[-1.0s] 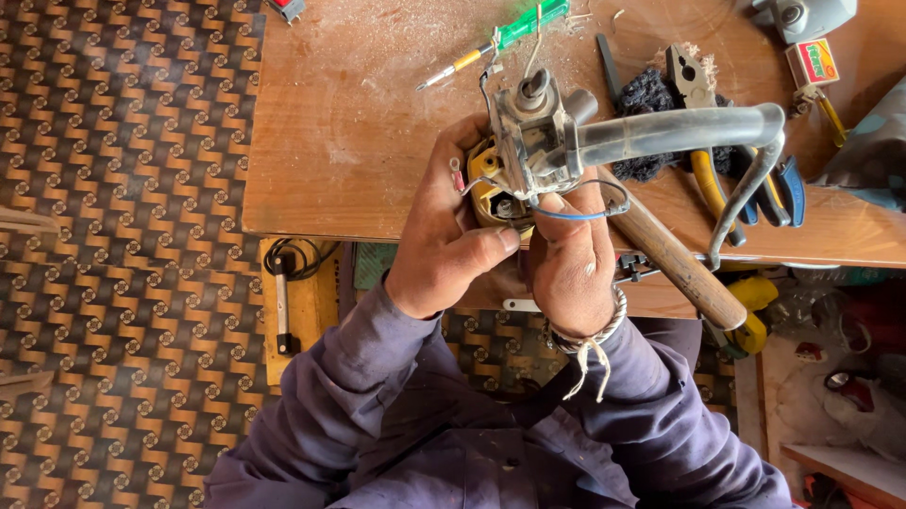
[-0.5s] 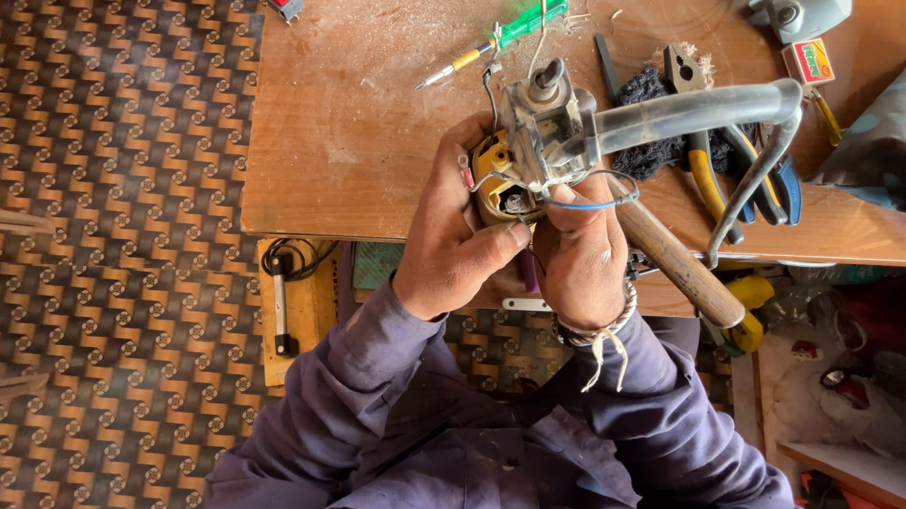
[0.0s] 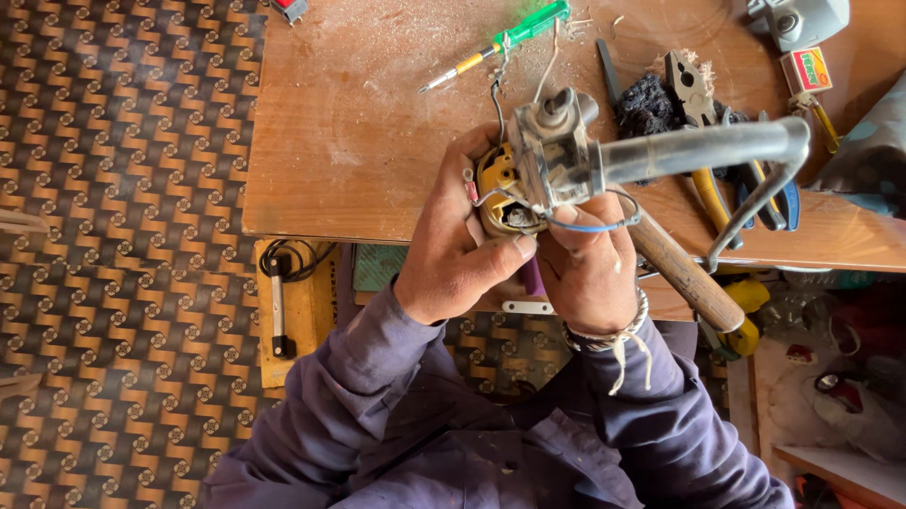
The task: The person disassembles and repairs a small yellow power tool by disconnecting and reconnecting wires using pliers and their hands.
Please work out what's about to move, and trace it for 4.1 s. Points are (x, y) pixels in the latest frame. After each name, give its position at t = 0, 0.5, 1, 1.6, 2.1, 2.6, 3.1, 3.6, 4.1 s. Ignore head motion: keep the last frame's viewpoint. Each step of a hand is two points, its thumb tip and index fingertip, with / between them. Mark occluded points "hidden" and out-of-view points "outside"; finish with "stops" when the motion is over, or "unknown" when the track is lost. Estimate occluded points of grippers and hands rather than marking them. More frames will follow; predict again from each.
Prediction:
small yellow power tool with metal head, gray handle and loose wires: (546, 167) (551, 175) (556, 177) (556, 180) (562, 178) (552, 176) (555, 155) (525, 145) (510, 129)
left hand: (526, 240)/(505, 135) (513, 259)/(475, 212) (516, 247)/(501, 230) (520, 254)/(507, 238) (519, 250)/(506, 235) (509, 240)/(489, 209) (505, 226)/(508, 196) (523, 218)/(480, 153) (500, 167)/(493, 99)
right hand: (545, 226)/(555, 195) (565, 225)/(562, 209) (560, 226)/(556, 197) (564, 227)/(560, 202) (569, 224)/(561, 206) (545, 228)/(560, 172) (559, 206)/(562, 174) (534, 196)/(556, 131) (524, 224)/(584, 130)

